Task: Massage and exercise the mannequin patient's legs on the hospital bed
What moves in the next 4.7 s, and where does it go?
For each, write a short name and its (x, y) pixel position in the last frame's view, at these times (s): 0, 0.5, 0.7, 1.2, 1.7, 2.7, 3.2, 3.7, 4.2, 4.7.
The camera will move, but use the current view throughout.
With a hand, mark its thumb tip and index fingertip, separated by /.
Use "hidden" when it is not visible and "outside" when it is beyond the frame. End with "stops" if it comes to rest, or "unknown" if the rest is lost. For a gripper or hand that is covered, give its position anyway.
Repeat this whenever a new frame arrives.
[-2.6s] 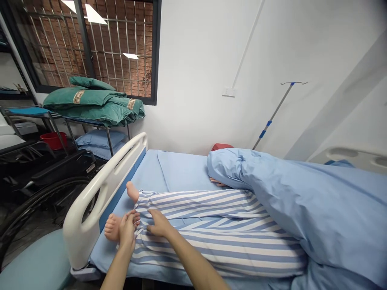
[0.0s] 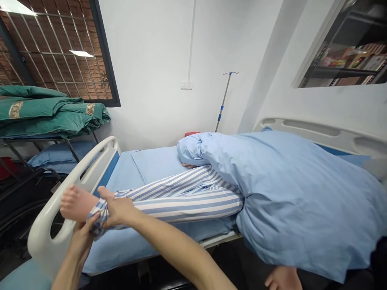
mannequin leg in striped pajamas: (166, 209) (160, 221) (160, 208) (167, 154) (155, 187) (169, 191) (166, 153) (162, 188) (165, 221) (164, 221)
left hand: (100, 212)/(100, 207) (102, 228)/(103, 225) (102, 206)/(101, 204) (152, 116)/(137, 111) (116, 164)/(109, 155) (112, 175)/(107, 171) (152, 114)/(134, 110) unknown

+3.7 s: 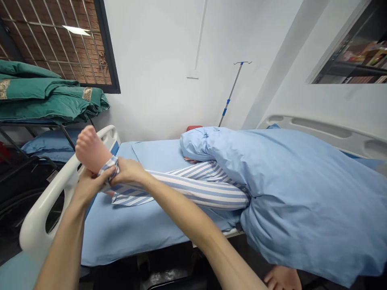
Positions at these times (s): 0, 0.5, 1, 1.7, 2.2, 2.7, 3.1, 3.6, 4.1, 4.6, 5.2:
mannequin leg in striped pajamas: (169, 185) (165, 216) (164, 215) (170, 216) (178, 211) stops
mannequin leg in striped pajamas: (142, 199) (142, 199) (142, 199) (142, 199) (142, 199) (142, 199) (142, 199) (142, 199) (142, 199) (142, 199) (177, 173)
right hand: (111, 184)/(116, 167) (109, 227)/(114, 213) (108, 233)/(113, 215) (117, 231)/(122, 207) (147, 206)/(149, 208) (147, 206)/(149, 208) (158, 196)/(157, 198) (175, 187)/(175, 190) (177, 188)/(176, 191) (177, 188)/(177, 191) (176, 193)/(178, 195)

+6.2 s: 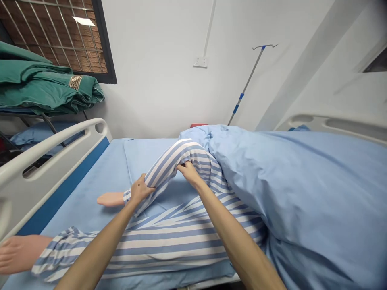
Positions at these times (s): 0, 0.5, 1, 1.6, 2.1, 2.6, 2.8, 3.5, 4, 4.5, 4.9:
mannequin leg in striped pajamas: (172, 159) (167, 161) (148, 176) (153, 169) (171, 157) (164, 159) (155, 167) (152, 172) (170, 158) (165, 162) (150, 177)
left hand: (152, 187)/(146, 178) (147, 188)/(143, 178) (107, 189)/(113, 173) (121, 191)/(122, 176) (152, 185)/(147, 176) (140, 185)/(137, 176) (121, 186)/(121, 174) (115, 193)/(116, 179) (152, 185)/(146, 174) (145, 189)/(141, 176) (107, 198)/(110, 185)
right hand: (176, 167)/(176, 168) (172, 167)/(172, 166) (155, 186)/(158, 185) (163, 177)/(166, 177) (175, 164)/(175, 161) (172, 166)/(173, 163) (164, 173)/(166, 172) (160, 182)/(164, 183) (178, 165)/(182, 163) (174, 167)/(179, 166) (157, 185)/(161, 185)

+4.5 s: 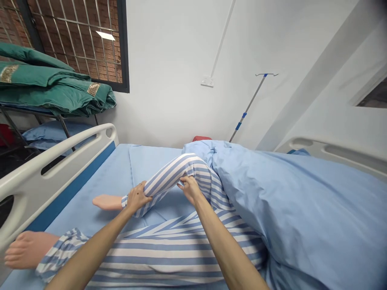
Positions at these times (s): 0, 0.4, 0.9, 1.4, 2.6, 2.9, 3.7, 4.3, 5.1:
mannequin leg in striped pajamas: (172, 172) (156, 186) (153, 193) (152, 194) (151, 197) (152, 197) (154, 196) (153, 197) (153, 213)
left hand: (150, 196)/(147, 183) (113, 202)/(117, 189) (108, 202)/(114, 191) (110, 204)/(115, 194) (113, 204)/(117, 194) (117, 199)/(118, 191) (114, 183)/(115, 186) (117, 197)/(120, 192) unknown
right hand: (181, 179)/(185, 178) (163, 194)/(166, 195) (157, 201)/(159, 200) (156, 202)/(157, 201) (156, 202)/(156, 203) (154, 204)/(154, 206) unknown

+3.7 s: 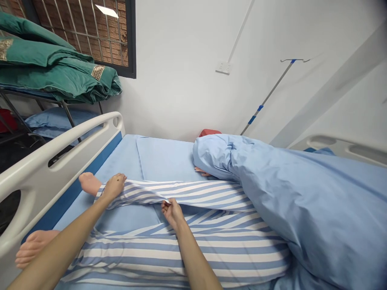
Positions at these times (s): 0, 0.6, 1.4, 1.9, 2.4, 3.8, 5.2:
mannequin leg in striped pajamas: (163, 259) (163, 259) (166, 251) (169, 246) (191, 234) (176, 246) (202, 232)
mannequin leg in striped pajamas: (168, 193) (169, 194) (182, 229) stops
left hand: (126, 177)/(126, 180) (130, 192)/(131, 187) unknown

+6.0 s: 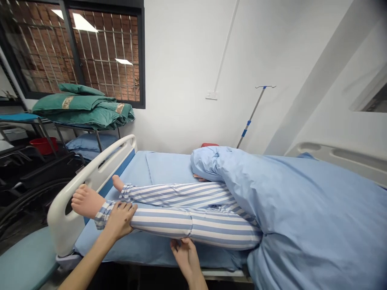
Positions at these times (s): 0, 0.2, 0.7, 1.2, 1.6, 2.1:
mannequin leg in striped pajamas: (175, 223) (176, 226) (189, 208) (193, 210) (190, 212) (177, 220)
left hand: (130, 223)/(137, 208) (128, 228)/(137, 213) (151, 222)/(154, 203) (162, 231)/(163, 214) (155, 231)/(158, 215) (131, 227)/(140, 212)
right hand: (183, 238)/(185, 239) (183, 241)/(185, 240) (205, 223)/(205, 221) (203, 223)/(204, 221) (202, 226)/(204, 224) (189, 232)/(191, 232)

